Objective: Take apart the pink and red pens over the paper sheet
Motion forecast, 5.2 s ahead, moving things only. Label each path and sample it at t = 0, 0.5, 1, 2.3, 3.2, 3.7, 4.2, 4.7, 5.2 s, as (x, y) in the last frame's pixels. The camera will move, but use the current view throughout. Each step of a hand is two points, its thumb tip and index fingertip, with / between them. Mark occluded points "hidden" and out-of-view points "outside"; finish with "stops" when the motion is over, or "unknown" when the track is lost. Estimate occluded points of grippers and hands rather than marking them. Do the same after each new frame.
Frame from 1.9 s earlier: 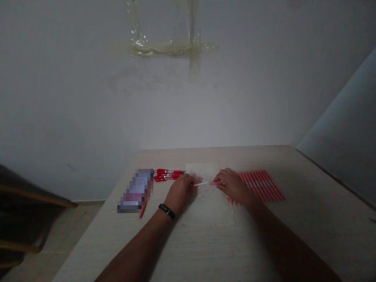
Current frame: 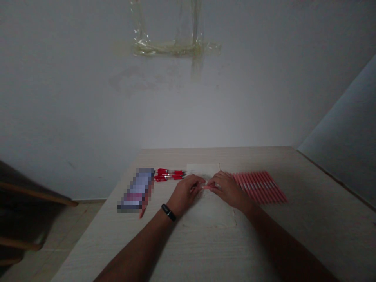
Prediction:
left hand: (201, 189)/(204, 184) (200, 185)/(198, 179) (195, 186)/(199, 182) (197, 185)/(200, 184) (195, 183)/(199, 182) (196, 183)/(199, 183) (196, 184)/(200, 183) (197, 184)/(199, 184) (202, 190)/(203, 187)
right hand: (208, 190)/(208, 187) (211, 184)/(211, 183) (215, 179)/(215, 179) (216, 181)/(213, 178) (215, 182)/(217, 180) (216, 180)/(219, 185) (215, 182)/(217, 184) stops

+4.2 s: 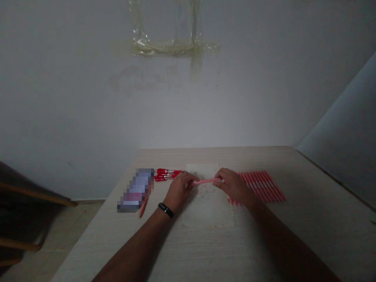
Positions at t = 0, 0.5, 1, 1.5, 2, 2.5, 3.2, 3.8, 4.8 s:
pink pen: (207, 181) (207, 182) (209, 183) (193, 179) (193, 182) (194, 181) (193, 180) (204, 173) (220, 177)
left hand: (196, 183)/(199, 183) (196, 183)/(199, 183) (201, 189)/(203, 187) (202, 183)/(199, 181) (204, 187)/(201, 185) (204, 185)/(200, 183) (204, 184)/(201, 182) (196, 178)/(194, 177) (202, 202)/(205, 188)
right hand: (214, 181)/(217, 183) (214, 181)/(217, 184) (214, 179)/(217, 181) (212, 187)/(208, 184) (211, 187)/(211, 187) (211, 186)/(211, 186) (209, 189)/(209, 187) (219, 173)/(218, 173) (219, 176)/(219, 180)

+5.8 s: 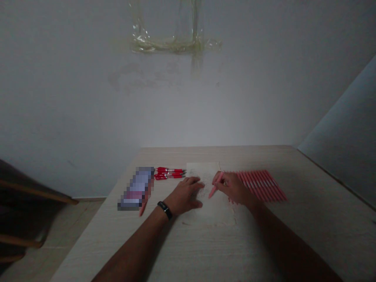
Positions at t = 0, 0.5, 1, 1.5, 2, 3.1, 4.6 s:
pink pen: (216, 185) (215, 186) (219, 178) (211, 175) (200, 177) (200, 178) (202, 185)
left hand: (200, 208)/(205, 187) (200, 208)/(205, 187) (202, 206)/(206, 186) (202, 182)/(206, 181) (199, 177)/(201, 176) (195, 174)/(197, 174) (202, 184)/(202, 185)
right hand: (215, 182)/(216, 187) (214, 184)/(216, 189) (220, 176)/(220, 178) (213, 179)/(216, 177) (210, 182)/(210, 178) (214, 182)/(215, 183) (208, 192)/(210, 190)

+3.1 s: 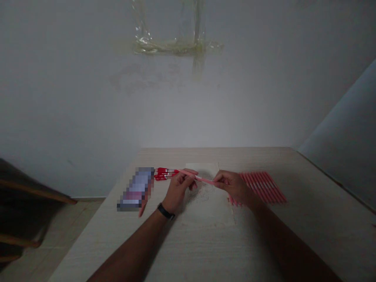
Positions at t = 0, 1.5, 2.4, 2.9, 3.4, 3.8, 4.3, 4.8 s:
pink pen: (200, 179) (202, 186) (252, 167) (282, 180) (280, 186) stops
left hand: (195, 175)/(197, 175) (202, 185)/(202, 186) (194, 183)/(203, 179) (194, 190)/(203, 186) (193, 190)/(202, 187) (193, 191)/(202, 188) (193, 191)/(202, 186) (194, 190)/(200, 185)
right hand: (214, 183)/(215, 184) (208, 193)/(210, 191) (255, 174)/(255, 172) (286, 187)/(285, 187) (284, 187)/(282, 187) (285, 188)/(281, 187) (284, 187)/(283, 188) (274, 177)/(275, 179)

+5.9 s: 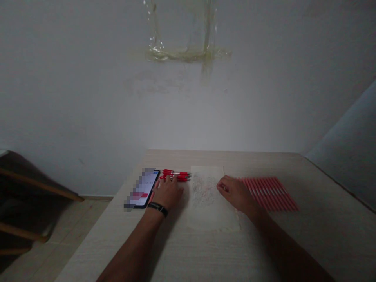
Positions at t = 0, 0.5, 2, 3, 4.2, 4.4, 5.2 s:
pink pen: (153, 196) (183, 200) (207, 189) (208, 189) stops
left hand: (182, 188)/(182, 179) (173, 187)/(177, 185) (198, 191)/(203, 191) (207, 191)/(206, 192) stops
right hand: (220, 187)/(219, 190) (221, 186)/(220, 190) (214, 189)/(215, 192) (213, 189)/(217, 198) (214, 192)/(214, 188) (215, 187)/(216, 192) (215, 192)/(215, 189)

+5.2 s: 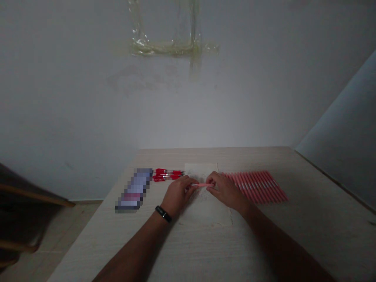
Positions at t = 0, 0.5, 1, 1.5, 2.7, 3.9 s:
pink pen: (201, 185) (202, 186) (200, 187) (202, 188) (211, 180) (206, 188)
right hand: (207, 188)/(207, 186) (207, 187)/(206, 187) (206, 190)/(204, 186) (211, 191)/(204, 188) (217, 187)/(209, 182) (215, 190)/(209, 190)

